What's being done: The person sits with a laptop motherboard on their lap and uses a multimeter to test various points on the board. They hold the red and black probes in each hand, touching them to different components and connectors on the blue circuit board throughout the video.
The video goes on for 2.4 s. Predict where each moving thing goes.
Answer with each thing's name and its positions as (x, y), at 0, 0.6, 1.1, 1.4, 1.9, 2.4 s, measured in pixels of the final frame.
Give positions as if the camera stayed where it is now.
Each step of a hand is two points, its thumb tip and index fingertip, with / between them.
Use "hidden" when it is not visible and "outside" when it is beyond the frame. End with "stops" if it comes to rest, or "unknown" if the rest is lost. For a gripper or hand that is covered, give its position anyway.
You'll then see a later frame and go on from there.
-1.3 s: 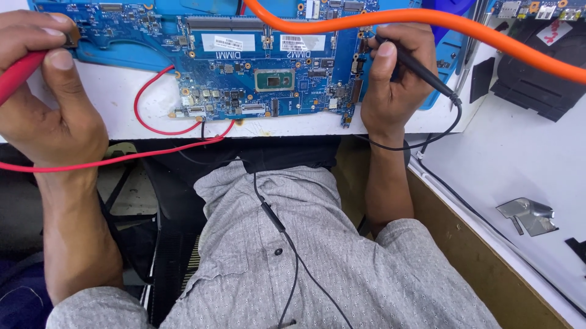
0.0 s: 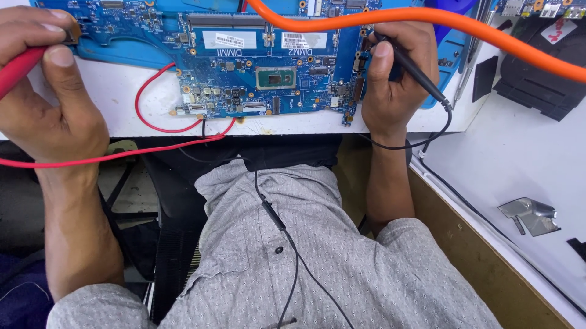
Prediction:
red multimeter probe: (20, 69) outside outside outside outside outside
left hand: (53, 47)/(59, 36) (20, 44)/(34, 31) (20, 44)/(37, 30) (21, 44)/(36, 31) (20, 42)/(36, 29) (32, 44)/(38, 24)

